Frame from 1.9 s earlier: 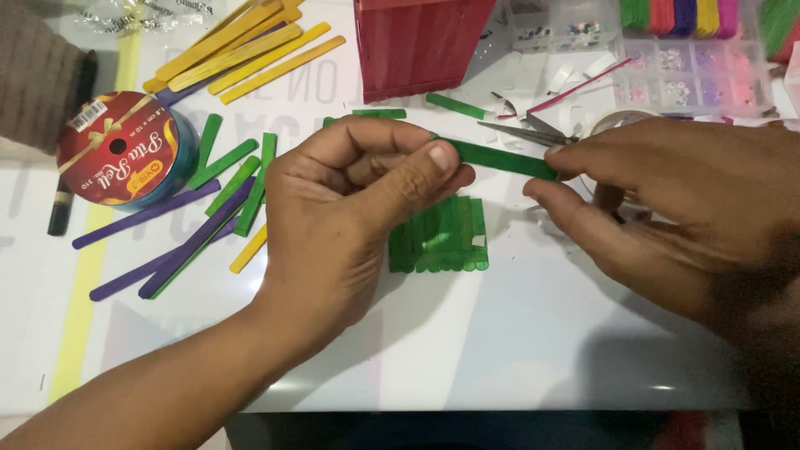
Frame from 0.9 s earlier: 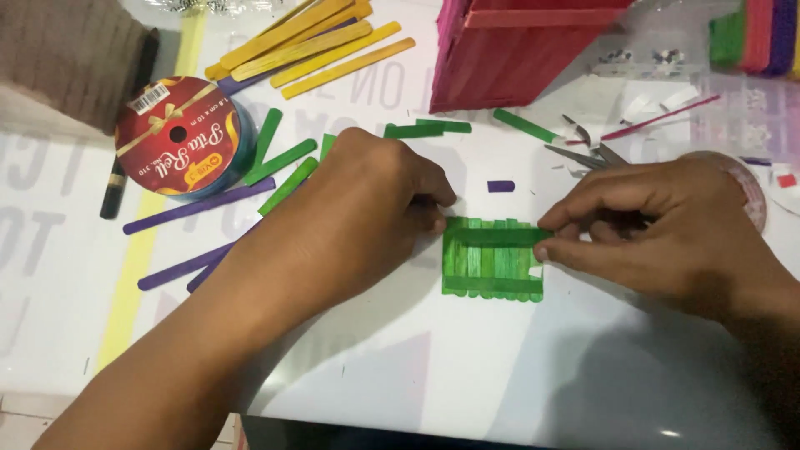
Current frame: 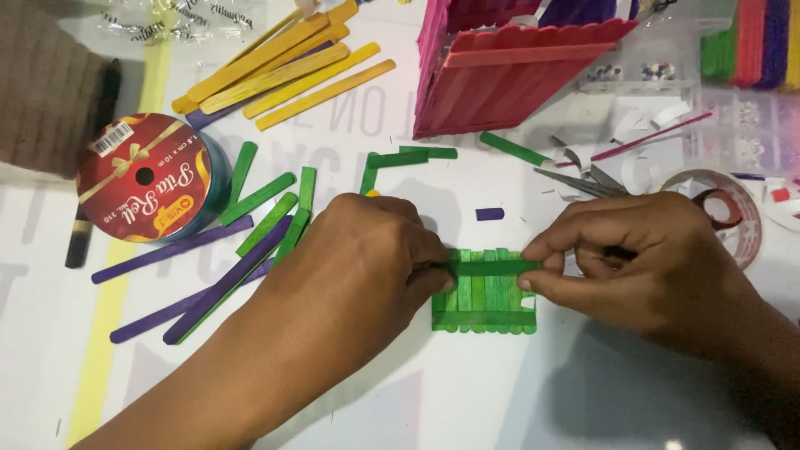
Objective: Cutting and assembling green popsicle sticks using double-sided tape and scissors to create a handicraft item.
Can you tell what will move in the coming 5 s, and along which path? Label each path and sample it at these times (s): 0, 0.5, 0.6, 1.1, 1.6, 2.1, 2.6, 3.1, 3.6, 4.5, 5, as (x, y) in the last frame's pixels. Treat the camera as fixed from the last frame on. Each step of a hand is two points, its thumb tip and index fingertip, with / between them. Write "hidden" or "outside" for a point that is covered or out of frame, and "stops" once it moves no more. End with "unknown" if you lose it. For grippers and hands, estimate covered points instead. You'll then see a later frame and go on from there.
left hand: (446, 276)/(425, 289) (438, 276)/(422, 294) (439, 273)/(413, 294) (438, 268)/(415, 289) (446, 269)/(421, 290) (446, 269)/(414, 297) (402, 286)/(415, 309) (401, 288)/(416, 299) (386, 293)/(419, 299) (438, 276)/(413, 306) (435, 269)/(445, 275)
right hand: (527, 285)/(575, 291) (536, 295)/(530, 253) (539, 295)/(543, 269) (543, 278)/(534, 258) (538, 274)/(531, 263) (538, 276)/(530, 265) (530, 277)/(533, 268) (532, 275)/(534, 269) (532, 274)/(536, 271) (560, 245)/(549, 229) (544, 288)/(535, 282)

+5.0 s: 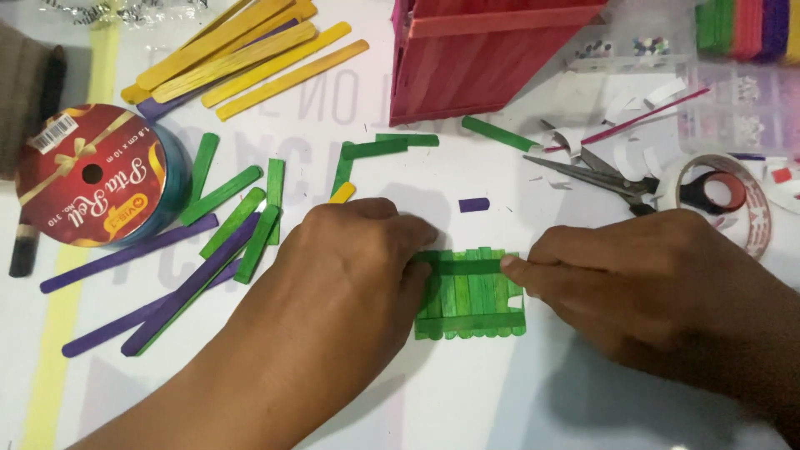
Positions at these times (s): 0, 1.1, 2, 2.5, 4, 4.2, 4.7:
green popsicle stick: (468, 266) (471, 267) (521, 233) hidden hidden hidden hidden
green popsicle stick panel: (470, 294) (467, 291) (516, 251) (534, 307) (417, 237) (391, 230) (295, 324)
left hand: (414, 264)/(425, 271) (441, 315)/(427, 266) (511, 258)/(500, 217) outside/(610, 235) (438, 313)/(441, 149) (402, 316)/(420, 147) outside/(318, 143)
right hand: (531, 281)/(520, 275) (505, 302)/(500, 249) (556, 262)/(568, 247) (545, 260)/(510, 225) (525, 292)/(518, 223) (524, 252)/(509, 182) (423, 237)/(398, 177)

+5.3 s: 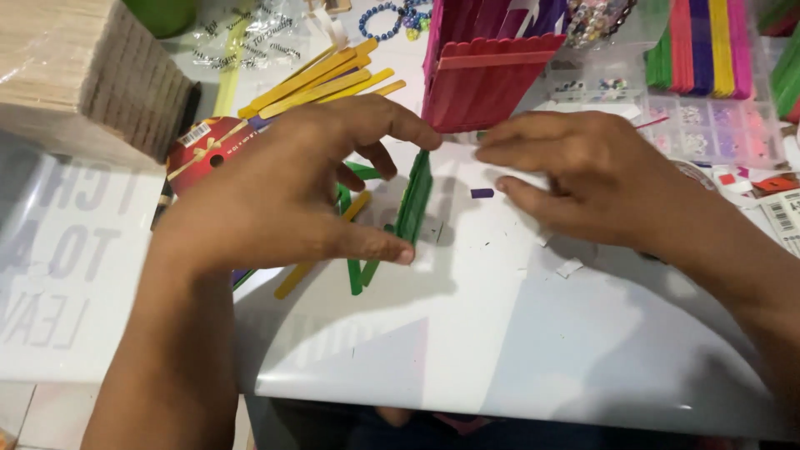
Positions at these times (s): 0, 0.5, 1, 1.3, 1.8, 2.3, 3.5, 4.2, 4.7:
green popsicle stick panel: (414, 200) (427, 174) (422, 156) (426, 153) (435, 156) (441, 160) (443, 210) (454, 191) (450, 173)
left hand: (405, 261)/(438, 152) (438, 232)/(418, 123) (437, 216)/(412, 113) (436, 214)/(420, 87) (442, 217)/(405, 52) (440, 225)/(398, 67) (446, 257)/(439, 181) (462, 247)/(460, 143) (460, 222)/(437, 131)
right hand: (497, 181)/(476, 159) (535, 185)/(534, 157) (534, 187)/(534, 159) (534, 186)/(536, 156) (536, 184)/(539, 153) (536, 184)/(539, 152) (542, 169)/(550, 139) (523, 67)/(551, 23) (526, 68)/(552, 55)

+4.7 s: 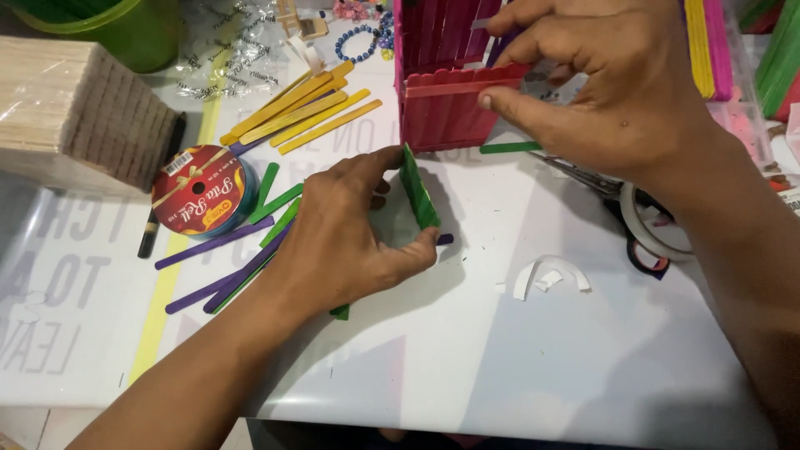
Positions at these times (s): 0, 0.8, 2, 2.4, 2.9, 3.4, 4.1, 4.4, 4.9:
green popsicle stick panel: (419, 190) (412, 179) (425, 209) (436, 220) (455, 226) (459, 226) (453, 219) (453, 207) (453, 198)
left hand: (430, 238)/(404, 150) (425, 225)/(397, 134) (431, 220)/(393, 199) (424, 224)/(409, 222) (420, 245)/(408, 246) (428, 244)/(405, 249) (414, 238)/(399, 244) (415, 227)/(388, 232) (416, 219)/(395, 219)
right hand: (486, 85)/(508, 72) (484, 92)/(503, 63) (493, 255)/(480, 201) (494, 248)/(502, 216) (483, 244)/(530, 228) (495, 248)/(486, 228) (477, 239)/(499, 242) (477, 225)/(493, 229) (478, 220)/(496, 224)

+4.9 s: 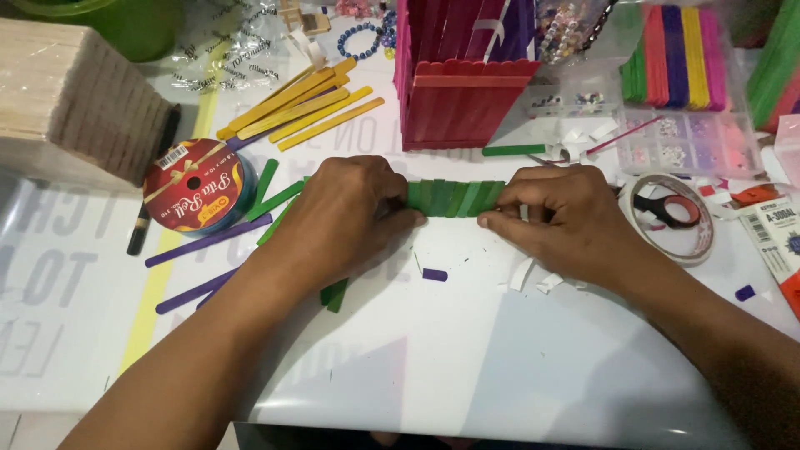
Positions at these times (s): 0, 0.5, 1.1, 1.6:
green popsicle stick panel: (454, 199) (458, 201) (470, 198) (473, 202)
left hand: (416, 219)/(395, 218) (419, 223)/(391, 224) (451, 226)/(382, 241) (440, 222)/(405, 227)
right hand: (478, 221)/(496, 226) (485, 216)/(522, 234) (492, 226)/(517, 235) (487, 228)/(515, 232)

